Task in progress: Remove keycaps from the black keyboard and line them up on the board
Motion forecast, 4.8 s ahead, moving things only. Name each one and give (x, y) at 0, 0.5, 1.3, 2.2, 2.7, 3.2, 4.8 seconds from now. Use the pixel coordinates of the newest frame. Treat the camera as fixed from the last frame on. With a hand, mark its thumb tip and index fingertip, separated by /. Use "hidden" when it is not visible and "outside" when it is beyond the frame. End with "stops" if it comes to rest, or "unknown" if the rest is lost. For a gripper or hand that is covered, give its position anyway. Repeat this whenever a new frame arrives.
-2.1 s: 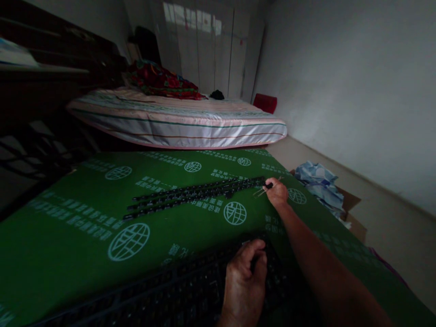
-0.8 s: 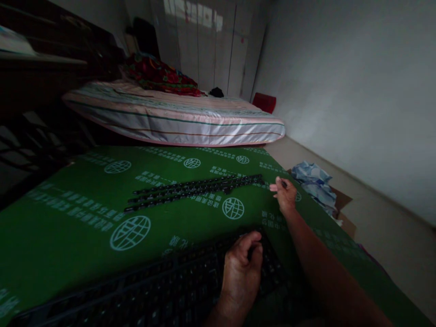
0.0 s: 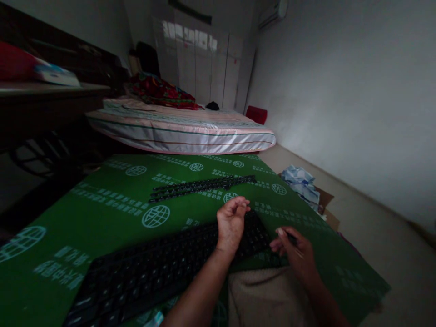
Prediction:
wire keycap puller with black handle: (292, 240) outside outside outside outside outside (98, 326)
left hand: (246, 202)/(245, 201) (211, 184)/(210, 183) (168, 203)/(168, 203) unknown
right hand: (278, 232)/(275, 234) (262, 320)/(254, 312) outside outside outside outside outside

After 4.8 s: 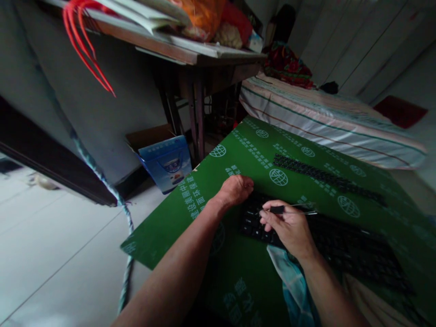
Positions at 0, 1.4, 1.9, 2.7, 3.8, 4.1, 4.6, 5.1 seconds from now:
wire keycap puller with black handle: (277, 210) (265, 206) (262, 207) (259, 204) (260, 205) (262, 205) (270, 203) (275, 202)
left hand: (250, 189)/(253, 193) (244, 204)/(245, 207) (242, 215)/(247, 215) (244, 214)/(247, 214) (245, 215)/(245, 215) (246, 214)/(246, 214) (253, 215)/(251, 212) (256, 205)/(254, 203)
right hand: (263, 211)/(263, 210) (254, 208)/(253, 212) (251, 211)/(251, 213) (251, 204)/(248, 210) (253, 207)/(250, 209) (254, 207)/(251, 210) (259, 204)/(258, 208) (264, 201)/(261, 203)

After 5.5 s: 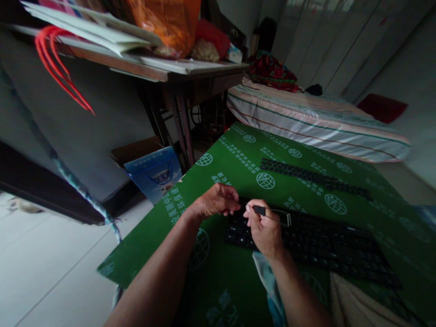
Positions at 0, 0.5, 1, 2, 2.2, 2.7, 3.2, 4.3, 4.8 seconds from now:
wire keycap puller with black handle: (260, 211) (272, 209) (257, 214) (259, 197) (270, 182) (268, 173) stops
wide black keycap: (239, 207) (237, 196) (242, 198) (247, 194) (260, 179) (261, 172) (261, 172) (261, 171) (261, 168)
left hand: (241, 208)/(239, 204) (241, 197)/(237, 198) (242, 199)/(238, 198) (243, 193)/(239, 193) (240, 188)/(236, 191) stops
right hand: (251, 208)/(248, 208) (264, 199)/(257, 190) (251, 205)/(244, 205) (251, 196)/(248, 193) (263, 183)/(262, 179) (265, 174)/(262, 172) (265, 174)/(261, 168) (264, 174)/(260, 167) (264, 171)/(263, 166)

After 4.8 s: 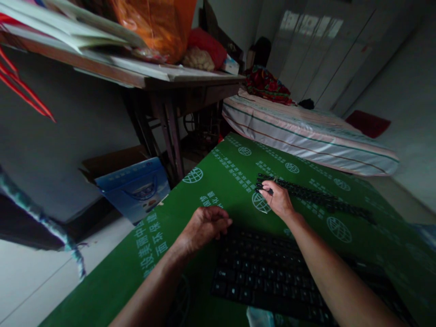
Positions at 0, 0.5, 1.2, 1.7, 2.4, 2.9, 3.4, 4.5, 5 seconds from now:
wire keycap puller with black handle: (270, 192) (294, 221) (275, 263) (257, 259) (252, 257) (252, 260) (254, 262) (272, 254) (274, 255)
black keycap: hidden hidden hidden hidden hidden hidden (233, 252) (233, 239) (233, 236)
left hand: (234, 221)/(231, 223) (232, 228)/(231, 225) (230, 263)/(240, 253) (228, 267)/(240, 259) (228, 267)/(239, 261) (232, 272)/(243, 265) (234, 271)/(244, 264) (243, 250)/(249, 248) (242, 244)/(248, 241)
right hand: (262, 190)/(261, 184) (280, 209)/(274, 200) (251, 259)/(254, 266) (234, 261)/(240, 271) (233, 259)/(238, 269) (240, 256)/(244, 258) (245, 260)/(245, 260) (252, 244)/(257, 248) (257, 243)/(254, 241)

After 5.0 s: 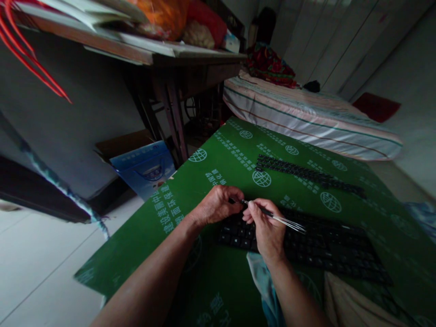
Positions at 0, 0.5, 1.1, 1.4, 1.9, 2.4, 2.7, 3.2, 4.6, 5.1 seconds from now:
wire keycap puller with black handle: (266, 213) (272, 211) (260, 216) (258, 212) (255, 207) (265, 194) (274, 177) (272, 173) (271, 171) (277, 169)
black keycap: (232, 200) (239, 195) (243, 197) (243, 198) (245, 199) (253, 189) (266, 176) (265, 170) stops
left hand: (240, 207)/(245, 205) (242, 201)/(243, 198) (245, 204)/(244, 199) (245, 206)/(244, 201) (245, 204)/(244, 202) (245, 200)/(242, 193) (244, 199)/(241, 194) stops
right hand: (252, 203)/(250, 204) (263, 200)/(256, 191) (251, 207)/(246, 201) (251, 205)/(244, 200) (248, 204)/(241, 198) (257, 192)/(253, 187) (268, 178)/(267, 175) (267, 174)/(264, 170) (266, 172)/(262, 166) (269, 169)/(268, 163)

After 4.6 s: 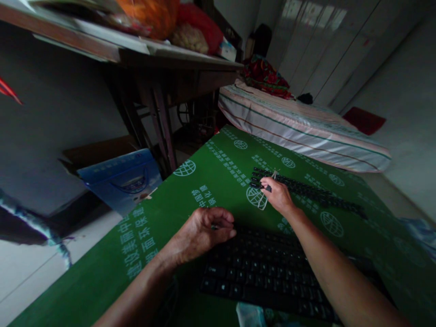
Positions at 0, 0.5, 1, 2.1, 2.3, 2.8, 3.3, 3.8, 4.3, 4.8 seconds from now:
wire keycap puller with black handle: (268, 188) (276, 187) (313, 224) (259, 255) (253, 254) (248, 253) (251, 255) (253, 258) (256, 258) (269, 250)
left hand: (237, 234)/(235, 228) (237, 233)/(235, 227) (234, 224)/(232, 221) (230, 256)/(237, 251) (229, 257)/(236, 252) (227, 259)/(237, 254) (230, 266)/(240, 255) (235, 267)/(242, 261) (236, 267)/(246, 260) (244, 253)/(249, 252)
right hand: (263, 189)/(259, 182) (267, 187)/(266, 180) (299, 213)/(289, 211) (238, 254)/(243, 270) (235, 255)/(239, 269) (232, 257)/(237, 269) (235, 252)/(240, 259) (244, 255)/(243, 254) (247, 255)/(248, 256) (248, 243)/(254, 248)

